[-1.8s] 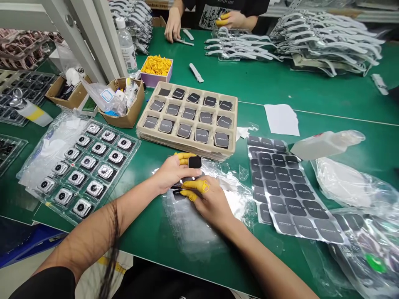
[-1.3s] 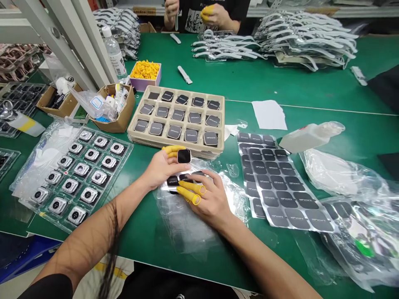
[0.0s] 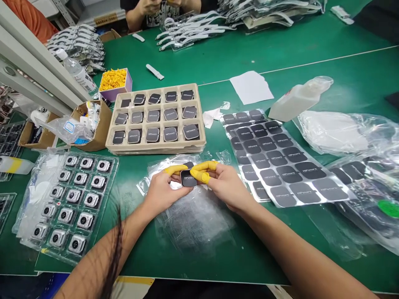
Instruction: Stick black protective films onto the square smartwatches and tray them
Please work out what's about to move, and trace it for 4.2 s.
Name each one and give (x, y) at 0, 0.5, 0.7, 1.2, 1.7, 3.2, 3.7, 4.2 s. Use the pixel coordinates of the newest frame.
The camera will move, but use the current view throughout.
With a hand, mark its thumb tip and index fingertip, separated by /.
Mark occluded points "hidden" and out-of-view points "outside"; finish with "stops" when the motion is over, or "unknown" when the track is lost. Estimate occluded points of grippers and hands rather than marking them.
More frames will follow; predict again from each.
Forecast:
clear plastic tray of smartwatches: (72, 202) (72, 202) (72, 202) (72, 202) (72, 202) (75, 211) (87, 195) (93, 202)
square smartwatch: (187, 179) (188, 179) (188, 178) (188, 178) (187, 176) (123, 110) stops
square smartwatch: (104, 166) (104, 166) (104, 166) (104, 166) (104, 166) hidden (114, 166) (128, 183)
square smartwatch: (99, 182) (99, 182) (99, 182) (99, 182) (99, 182) hidden (106, 185) (112, 204)
black protective film: (190, 179) (189, 179) (189, 178) (188, 178) (187, 176) (123, 110) stops
left hand: (190, 188)/(188, 170) (190, 189)/(188, 170) (189, 189)/(188, 170) (190, 189)/(188, 169) (191, 188)/(187, 168) (98, 173)/(87, 164) (65, 250)/(72, 251) (57, 265)/(56, 281)
right hand: (190, 174)/(191, 172) (190, 175)/(191, 172) (190, 175)/(191, 171) (191, 175)/(190, 172) (210, 169)/(207, 154) (184, 192)/(177, 182) (190, 197)/(182, 186) (192, 198)/(183, 185)

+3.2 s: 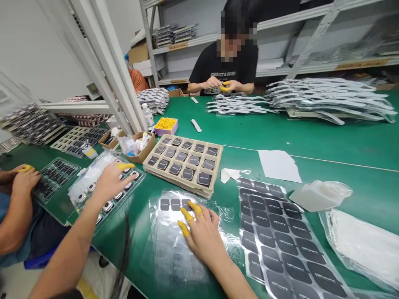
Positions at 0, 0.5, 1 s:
square smartwatch: hidden (140, 176) (142, 195)
square smartwatch: hidden (133, 184) (131, 200)
left hand: (135, 175)/(132, 166) (90, 214)/(91, 218) (81, 220)/(75, 230)
right hand: (184, 221)/(182, 210) (187, 229)/(185, 217) (188, 230)/(186, 217)

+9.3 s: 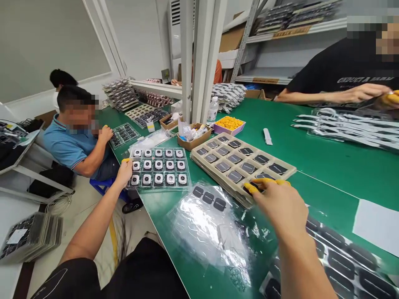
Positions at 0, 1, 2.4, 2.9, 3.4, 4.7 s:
clear plastic tray of smartwatches: (158, 167) (194, 178) (199, 184) (253, 155) (239, 158) (233, 156)
square smartwatch: (182, 179) (254, 207) (256, 211) (282, 193) (259, 187) (252, 185)
square smartwatch: (170, 179) (221, 204) (227, 208) (258, 176) (245, 176) (237, 173)
left hand: (132, 159)/(133, 162) (136, 162)/(140, 157) (142, 163)/(148, 160) (167, 159)/(172, 161) (200, 147)/(199, 144) (196, 144)/(198, 141)
right hand: (249, 183)/(252, 183) (258, 182)/(254, 165) (258, 187)/(264, 177) (295, 184)/(308, 183) (274, 187)/(275, 192) (271, 179)/(275, 178)

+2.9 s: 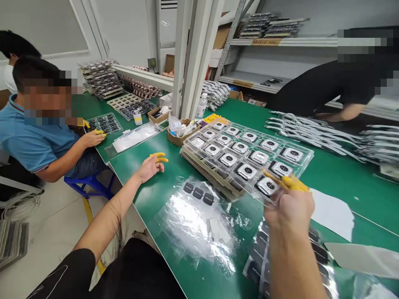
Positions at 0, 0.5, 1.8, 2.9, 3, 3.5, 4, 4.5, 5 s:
clear plastic tray of smartwatches: (243, 152) (228, 155) (222, 153) (232, 148) stops
square smartwatch: (267, 187) (246, 182) (238, 180) (255, 174) (259, 173) (217, 201) (216, 199) (214, 193) (213, 200)
square smartwatch: (246, 172) (233, 172) (225, 169) hidden hidden (239, 163) stops
small white wiping cloth: (218, 228) (218, 228) (218, 228) (215, 219) (215, 220) (214, 223) (214, 220) (217, 227) (218, 204)
left hand: (160, 155)/(164, 157) (191, 143)/(189, 140) (187, 140)/(188, 137) (258, 177)/(254, 170) (256, 176)/(254, 172) (215, 212)/(210, 205) (213, 211)/(215, 202) (214, 203)/(217, 190) (208, 207)/(217, 198)
right hand: (279, 179)/(288, 178) (257, 181)/(257, 185) (255, 174)/(256, 173) (217, 213)/(216, 205) (226, 213)/(223, 206) (220, 204)/(223, 197) (221, 208)/(218, 209) (219, 218)/(220, 217) (214, 197)/(214, 194)

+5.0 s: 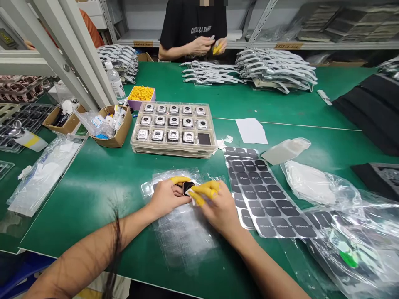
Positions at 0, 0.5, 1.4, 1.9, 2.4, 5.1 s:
square smartwatch: (188, 189) (188, 186) (176, 174) (176, 174) (177, 173) (200, 193)
black protective film: hidden hidden (186, 181) (186, 182) (186, 181) (212, 183)
small white wiping cloth: (197, 194) (207, 180) (209, 173) stops
left hand: (189, 200)/(190, 183) (194, 199)/(188, 182) (185, 184)/(177, 167) (185, 184)/(177, 167) (186, 185)/(178, 167) (193, 210)/(187, 179)
right hand: (189, 189)/(187, 186) (198, 179)/(199, 175) (193, 183)/(188, 175) (192, 181)/(187, 180) (193, 182)/(185, 181) (214, 178)/(210, 173)

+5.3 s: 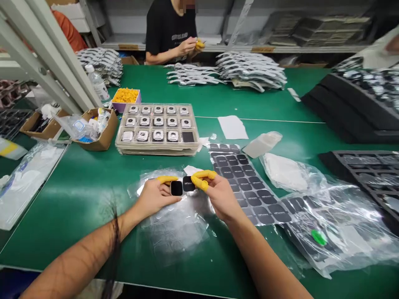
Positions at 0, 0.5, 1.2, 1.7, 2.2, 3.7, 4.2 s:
square smartwatch: (176, 189) (176, 191) (176, 191) (175, 188) (179, 147) (187, 137) (187, 137)
square smartwatch: (173, 136) (173, 136) (173, 136) (173, 136) hidden (167, 188) (168, 197)
black protective film: (189, 184) (178, 191) (177, 191) (175, 187) (179, 147) (187, 137) (187, 137)
left hand: (183, 201)/(178, 182) (181, 203)/(178, 187) (181, 202)/(177, 192) (179, 202)/(177, 184) (186, 157)/(180, 140) (176, 184)/(175, 184) (175, 214)/(174, 189)
right hand: (192, 179)/(193, 177) (180, 185)/(182, 185) (178, 186)/(180, 185) (179, 208)/(172, 190) (176, 202)/(174, 186) (193, 199)/(192, 186) (187, 200)/(187, 206)

